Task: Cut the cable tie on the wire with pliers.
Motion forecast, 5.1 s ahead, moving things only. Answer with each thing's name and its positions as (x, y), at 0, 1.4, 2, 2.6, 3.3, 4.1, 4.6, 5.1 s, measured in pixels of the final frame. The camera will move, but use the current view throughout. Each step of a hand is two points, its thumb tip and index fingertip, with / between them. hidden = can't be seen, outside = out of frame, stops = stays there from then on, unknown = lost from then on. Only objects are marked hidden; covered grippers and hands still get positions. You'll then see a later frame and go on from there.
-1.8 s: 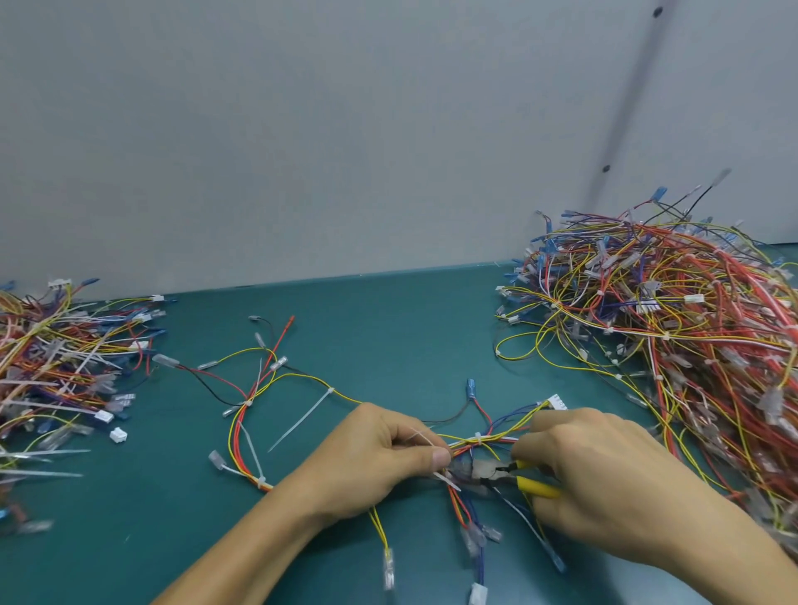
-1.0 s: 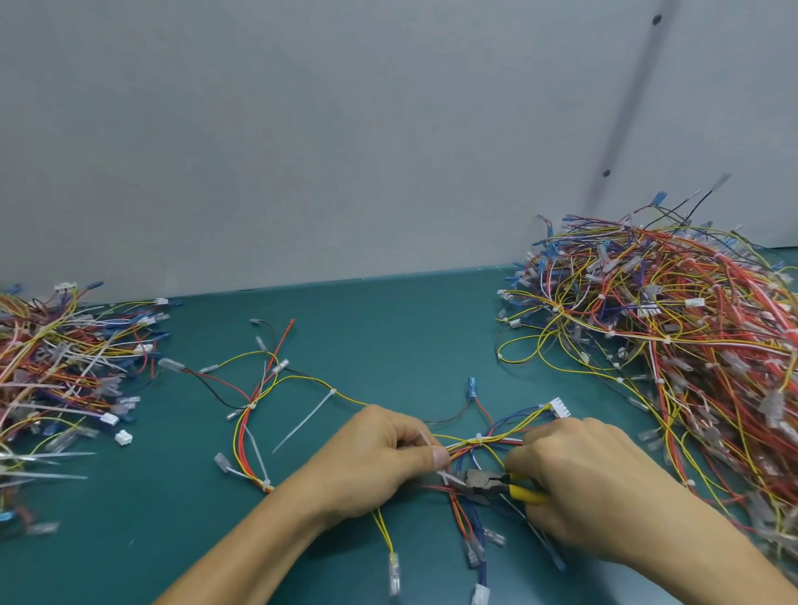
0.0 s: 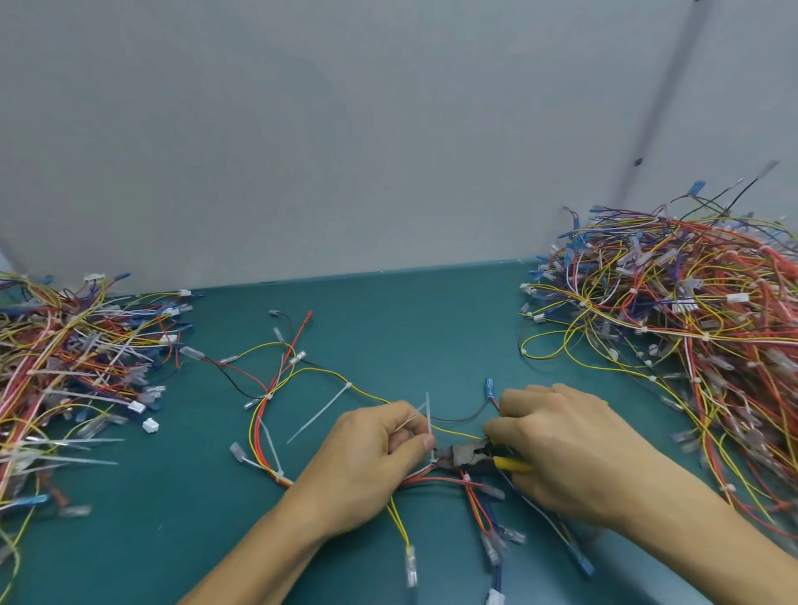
yellow-handled pliers: (491, 460) (433, 464) (425, 473) (422, 451) (334, 484) (325, 484) (343, 509) (321, 422)
multicolored wire harness: (401, 486) (372, 492) (370, 496) (375, 499) (330, 497) (320, 500) (321, 521) (374, 505)
bunch of white cable tie tails: (424, 418) (351, 422) (349, 429) (177, 324) (275, 442) (270, 439) (272, 445) (253, 337)
left hand: (431, 431)/(422, 450) (373, 433)/(364, 440) (366, 436)/(354, 457) (212, 332)/(192, 351) (287, 448)/(277, 466) (285, 440)/(266, 467) (287, 444)/(282, 463) (273, 385)/(262, 363)
right hand: (506, 455)/(505, 447) (446, 458)/(453, 446) (452, 460)/(456, 452) (430, 446)/(432, 431) (350, 482)/(354, 470) (345, 474)/(346, 468) (366, 507)/(357, 495) (338, 416)/(341, 412)

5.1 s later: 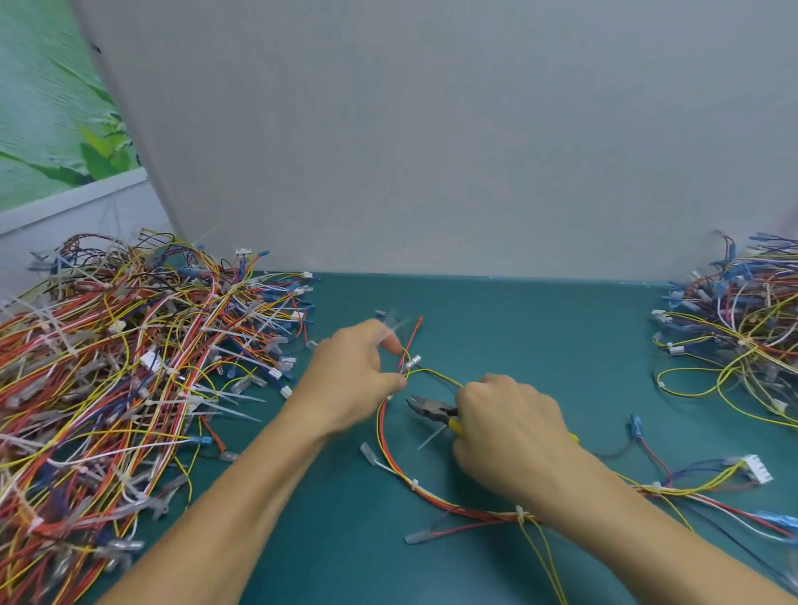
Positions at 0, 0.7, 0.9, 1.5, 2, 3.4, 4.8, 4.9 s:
yellow-handled pliers: (451, 420) (437, 410) (430, 404) (430, 403) (427, 404) (512, 381) (519, 405) (517, 406)
bunch of white cable tie tails: (390, 327) (392, 348) (392, 346) (392, 347) (392, 347) (454, 383) (462, 365) (462, 365)
left hand: (404, 376)/(397, 353) (401, 359)/(363, 379) (403, 356)/(363, 375) (402, 356)/(380, 389) (401, 356)/(374, 383) (476, 385)/(481, 392) (475, 369)/(465, 388) (473, 368)/(458, 394)
right hand: (466, 418)/(475, 414) (451, 407)/(459, 407) (441, 402)/(449, 399) (437, 402)/(451, 399) (447, 396)/(446, 400) (495, 406)/(496, 399) (544, 396)/(553, 399) (539, 397)/(546, 399)

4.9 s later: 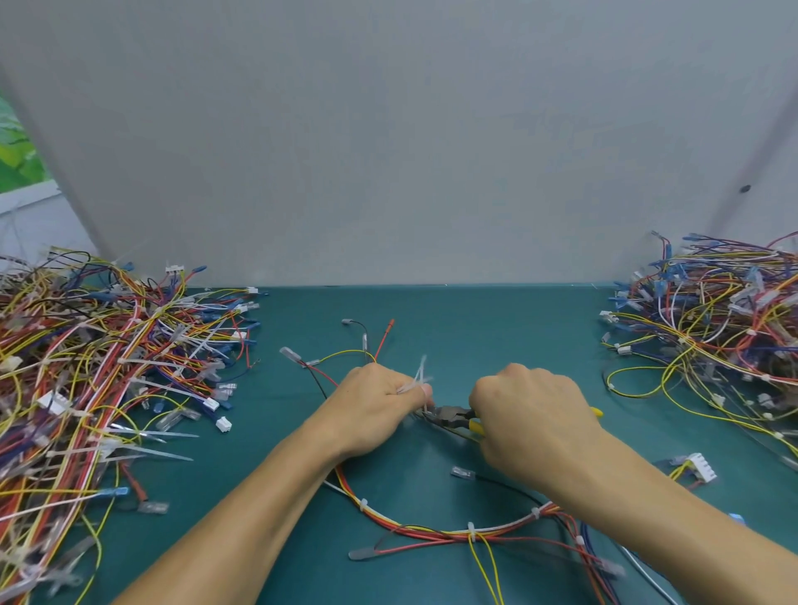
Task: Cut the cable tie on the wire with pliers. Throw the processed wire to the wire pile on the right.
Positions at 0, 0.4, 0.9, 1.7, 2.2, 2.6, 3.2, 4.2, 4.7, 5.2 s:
yellow-handled pliers: (471, 422) (470, 424) (572, 415) (610, 487) (608, 384) (648, 324) (651, 323) (755, 184) hidden hidden
multicolored wire harness: (471, 534) (471, 533) (480, 557) (482, 552) (489, 467) (499, 386) (505, 397) (521, 307) hidden hidden
bunch of white cable tie tails: (415, 380) (417, 378) (436, 464) outside hidden hidden hidden hidden hidden hidden
left hand: (426, 384)/(411, 413) (424, 384)/(411, 415) (433, 465)/(398, 500) (397, 497)/(363, 505) (357, 372)/(359, 377) (348, 317)/(346, 301) (366, 325)/(368, 308) (410, 410)/(393, 380) unknown
right hand: (494, 411)/(499, 413) (495, 414)/(492, 416) (562, 431)/(559, 408) (593, 484)/(602, 485) (586, 379)/(591, 385) (587, 301)/(608, 296) (588, 300)/(608, 290) (672, 149)/(705, 132) unknown

